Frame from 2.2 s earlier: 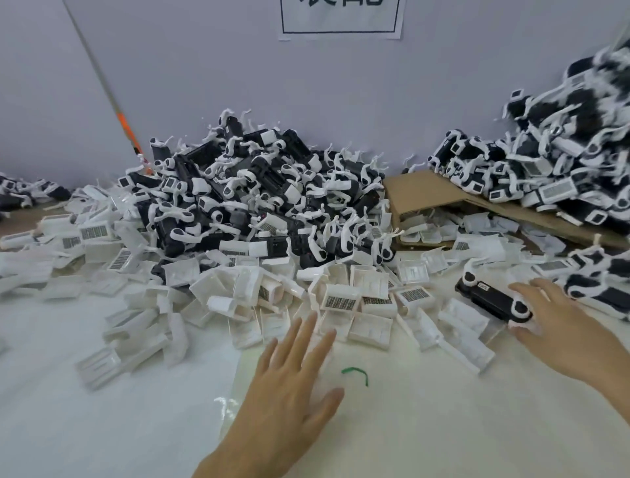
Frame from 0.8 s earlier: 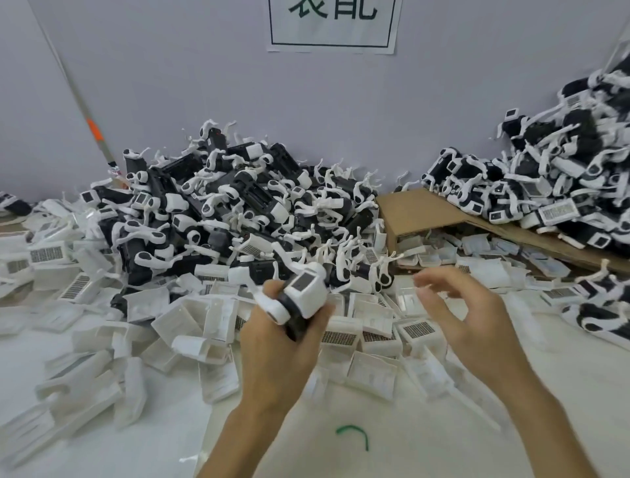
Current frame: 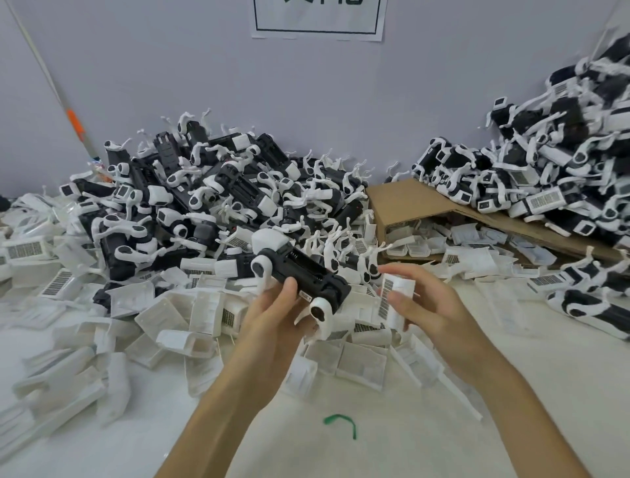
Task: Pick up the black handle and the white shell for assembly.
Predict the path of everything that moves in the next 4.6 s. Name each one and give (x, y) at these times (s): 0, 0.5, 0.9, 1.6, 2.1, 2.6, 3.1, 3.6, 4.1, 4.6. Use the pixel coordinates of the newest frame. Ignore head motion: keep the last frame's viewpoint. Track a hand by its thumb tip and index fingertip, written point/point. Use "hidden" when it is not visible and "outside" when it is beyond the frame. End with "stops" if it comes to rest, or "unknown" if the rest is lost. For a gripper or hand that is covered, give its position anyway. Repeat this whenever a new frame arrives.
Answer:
black handle with white arms: (301, 277) (319, 289) (336, 301) (334, 305) (325, 300) (342, 308) (330, 296) (401, 274) (524, 265) hidden
white shell with grid print: (396, 301) (391, 282) (356, 285) (349, 287) (330, 284) (344, 293) (333, 287) hidden hidden hidden
left hand: (292, 279)/(307, 276) (314, 289)/(324, 300) (330, 298)/(349, 300) (325, 295)/(346, 305) (320, 290)/(341, 300) (351, 310)/(360, 320) (329, 291)/(346, 293) (357, 340)/(363, 322) (364, 323)/(357, 325) (372, 327)/(362, 329)
right hand: (386, 293)/(377, 270) (393, 284)/(405, 285) (356, 302)/(355, 274) (365, 313)/(348, 277) (340, 353)/(324, 280) (346, 319)/(351, 277) (329, 331)/(338, 269) (415, 281)/(407, 274) (561, 260)/(513, 269) (444, 162)/(443, 138)

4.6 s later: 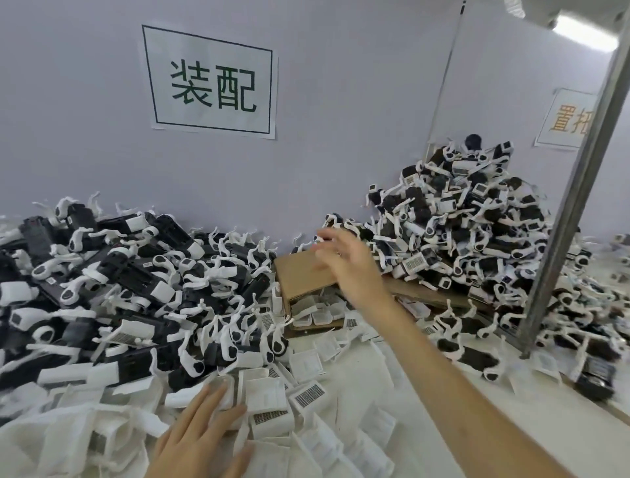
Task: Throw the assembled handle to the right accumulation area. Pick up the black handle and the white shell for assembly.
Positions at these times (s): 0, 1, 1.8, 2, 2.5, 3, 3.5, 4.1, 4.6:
black handle with white arms: hidden hidden (250, 350) (224, 365) (213, 370) (190, 368) (209, 374) (205, 396) (225, 393)
white shell with grid print: (310, 398) (266, 384) (270, 358) (246, 374) (222, 407) (236, 376) (226, 377) (207, 385) (224, 379)
left hand: (257, 424)/(259, 421) (241, 436)/(245, 398) (243, 428)/(191, 352) (229, 411)/(198, 353) (209, 387)/(189, 356) (187, 394)/(162, 355) (226, 408)/(187, 366) (188, 390)/(193, 371) (176, 388)/(208, 390)
right hand: (318, 250)/(315, 230) (246, 380)/(253, 346) (286, 340)/(255, 336) (268, 352)/(236, 351) (238, 381)/(217, 374) (260, 363)/(240, 372) (250, 368)/(250, 360) (226, 418)/(214, 364) (230, 410)/(231, 364)

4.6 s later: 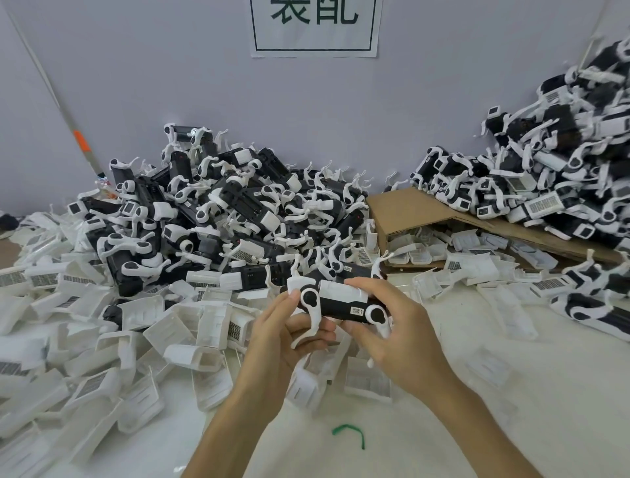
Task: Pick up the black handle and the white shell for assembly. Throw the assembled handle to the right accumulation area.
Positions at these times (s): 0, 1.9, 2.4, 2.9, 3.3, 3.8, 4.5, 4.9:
black handle with white arms: hidden (357, 272) (357, 272) (357, 272) (357, 272) (352, 260) (359, 296) (355, 314)

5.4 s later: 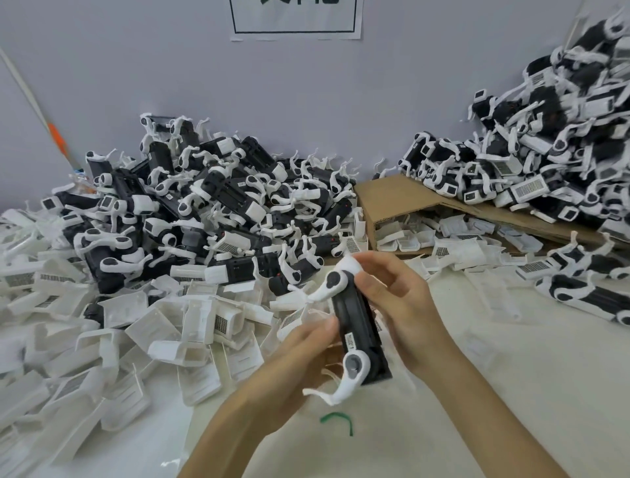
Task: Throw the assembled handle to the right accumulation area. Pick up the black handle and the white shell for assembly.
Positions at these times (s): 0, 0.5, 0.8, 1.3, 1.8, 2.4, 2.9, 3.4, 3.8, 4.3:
black handle with white arms: (354, 323) (283, 286) (292, 285) (305, 290) (327, 308) (316, 296) (337, 309) (306, 293) (307, 295) (316, 296)
white shell with grid print: (366, 328) (366, 326) (365, 318) (373, 284) (376, 300) (348, 298) (338, 281) (327, 265) (311, 280) (323, 289)
left hand: (335, 307)/(368, 321) (289, 277)/(310, 286) (288, 277)/(300, 290) (313, 287)/(327, 299) (333, 305)/(346, 321) (309, 282)/(339, 283) (333, 307)/(345, 302) (307, 282)/(328, 294) (306, 283)/(316, 290) (304, 287)/(339, 295)
right hand: (349, 275)/(351, 258) (350, 336)/(344, 313) (349, 316)/(346, 303) (357, 285)/(359, 264) (392, 256)/(382, 280) (351, 278)/(337, 282) (346, 283)/(345, 290) (348, 279)/(347, 271) (339, 294)/(331, 292) (338, 292)/(326, 279)

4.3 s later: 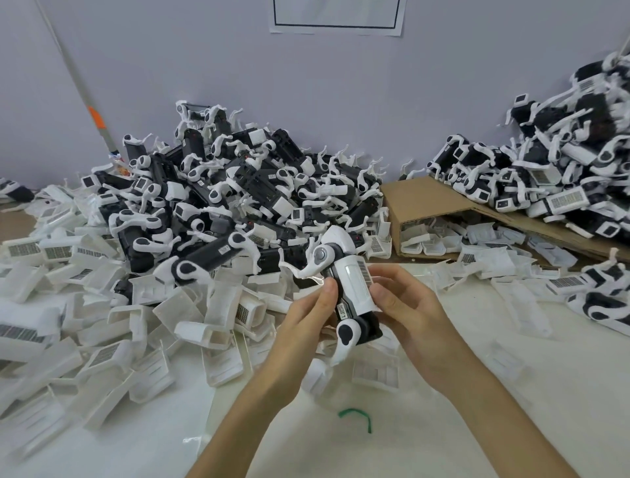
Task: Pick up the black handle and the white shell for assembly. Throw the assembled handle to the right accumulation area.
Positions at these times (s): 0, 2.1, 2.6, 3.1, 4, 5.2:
black handle with white arms: hidden (325, 265) (325, 265) (325, 265) (380, 248) (343, 303)

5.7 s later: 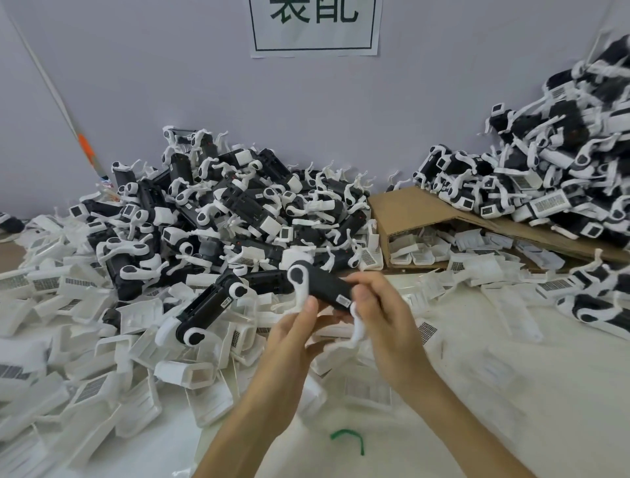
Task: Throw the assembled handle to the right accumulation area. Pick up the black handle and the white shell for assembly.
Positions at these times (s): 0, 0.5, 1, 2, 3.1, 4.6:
black handle with white arms: (325, 289) (289, 295) (281, 293) (323, 310) (334, 316) (331, 299)
white shell with grid print: (322, 305) (332, 309) (342, 313) (350, 303) (348, 313) (332, 307)
left hand: (319, 291)/(335, 293) (302, 297)/(312, 291) (298, 306)/(305, 289) (333, 313)/(332, 302) (329, 315)/(337, 309) (350, 326)/(346, 293)
right hand: (351, 285)/(339, 280) (352, 295)/(346, 291) (352, 309)/(351, 307) (359, 281)/(348, 291) (353, 296)/(336, 311) (337, 294)/(319, 294)

